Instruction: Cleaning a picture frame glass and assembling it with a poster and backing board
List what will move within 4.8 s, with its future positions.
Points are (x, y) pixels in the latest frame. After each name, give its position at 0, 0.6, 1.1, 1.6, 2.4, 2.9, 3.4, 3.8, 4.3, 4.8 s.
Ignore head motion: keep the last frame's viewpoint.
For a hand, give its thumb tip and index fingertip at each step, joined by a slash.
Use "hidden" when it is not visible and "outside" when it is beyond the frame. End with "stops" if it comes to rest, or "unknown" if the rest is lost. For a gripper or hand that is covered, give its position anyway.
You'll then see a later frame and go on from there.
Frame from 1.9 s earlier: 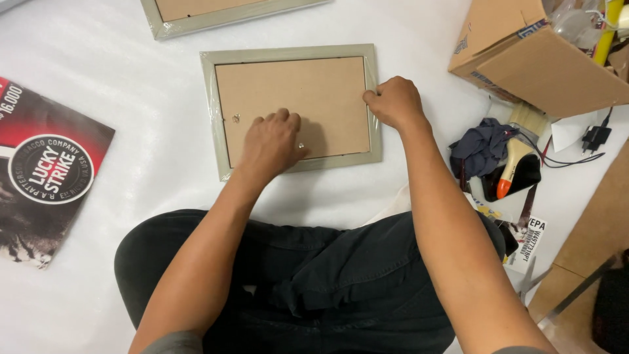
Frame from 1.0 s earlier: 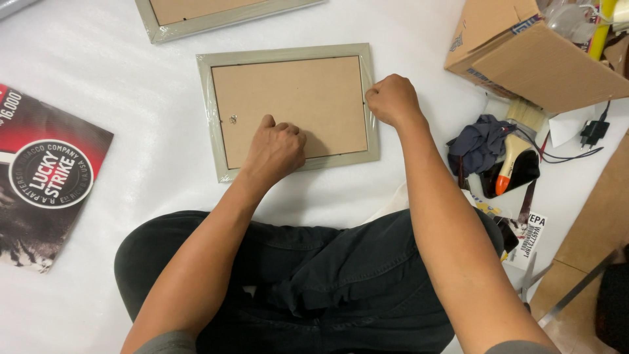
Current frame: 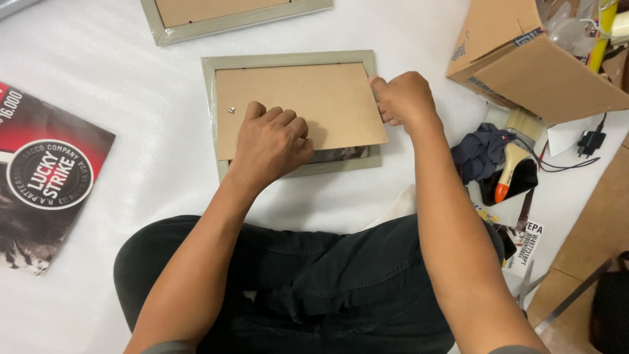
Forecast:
brown backing board: (297, 109) (299, 110) (304, 75) (316, 17) (489, 8) stops
grey-green picture frame with glass: (293, 115) (293, 115) (293, 115) (293, 115) (293, 115) (298, 109) (293, 101) stops
Lucky Strike tiger poster: (329, 153) (329, 153) (329, 153) (329, 153) (329, 153) (296, 109) (292, 101) stops
clear plastic sheet: hidden hidden hidden hidden (301, 117) (300, 109) (296, 102) (297, 101) (291, 102) (298, 124)
left hand: (303, 134)/(297, 135) (302, 129)/(285, 121) (222, 76)/(226, 97) (213, 68)/(245, 75) (245, 107)/(228, 74) (232, 97)/(217, 104) (238, 100)/(209, 80) (240, 101)/(211, 74) (259, 110)/(223, 70) (250, 120)/(258, 94)
right hand: (378, 86)/(381, 105) (372, 109)/(373, 115) (394, 76)/(382, 64) (325, 74)/(328, 92) (386, 75)/(388, 76) (365, 96)/(393, 75) (346, 99)/(356, 75) (344, 99)/(344, 92) (337, 107)/(331, 82) (358, 136)/(345, 135)

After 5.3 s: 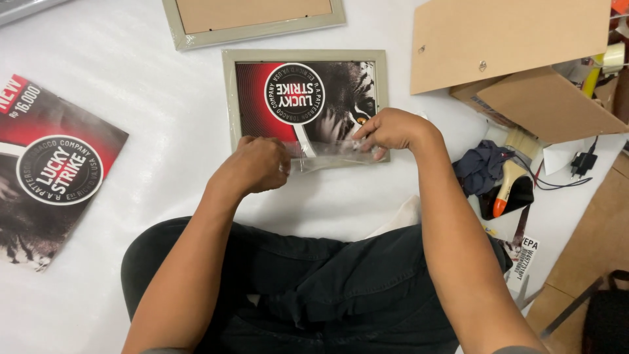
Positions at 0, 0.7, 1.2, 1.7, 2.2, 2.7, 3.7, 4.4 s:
Lucky Strike tiger poster: (308, 108) (308, 108) (308, 108) (308, 108) (307, 111) (310, 107) (322, 54) (22, 132)
clear plastic sheet: (319, 152) (323, 174) (317, 191) (312, 195) stops
left hand: (281, 177)/(283, 176) (286, 192)/(287, 192) (295, 164)/(286, 164) (266, 148)/(243, 88) (264, 155)/(239, 89) (270, 152)/(246, 86) (226, 63)/(229, 59) outside
right hand: (374, 147)/(357, 142) (380, 149)/(371, 149) (379, 140)/(380, 141) (351, 134)/(369, 85) (348, 144)/(371, 84) (337, 131)/(358, 92) (421, 68)/(420, 52) (409, 108)/(402, 100)

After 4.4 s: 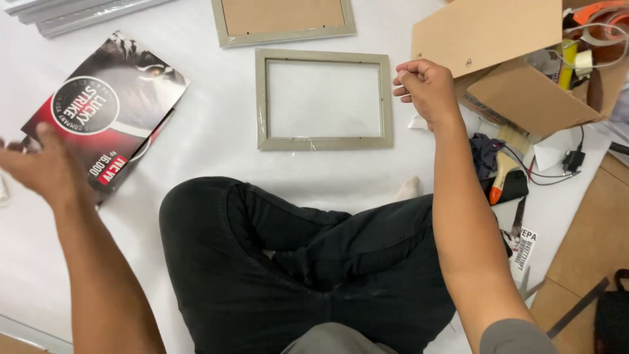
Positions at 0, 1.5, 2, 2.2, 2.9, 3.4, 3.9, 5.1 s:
Lucky Strike tiger poster: (106, 111) (134, 109) stops
paintbrush with orange-tipped handle: (506, 162) (506, 162) (509, 151) (508, 151) (569, 130) (364, 44) (345, 73) (359, 75)
left hand: (42, 129)/outside (372, 195)/(374, 186) (293, 99)/(283, 88) (295, 101)/(283, 90) (308, 95)/(295, 81) (310, 64)/(302, 53) (290, 61)/(274, 52) (282, 61)/(265, 53)
right hand: (402, 77)/(397, 72) (433, 61)/(430, 50) (502, 172)/(520, 179) (498, 175)/(507, 181) (595, 126)/(603, 124) (389, 31)/(390, 27) (348, 74)/(347, 72) (366, 74)/(361, 75)

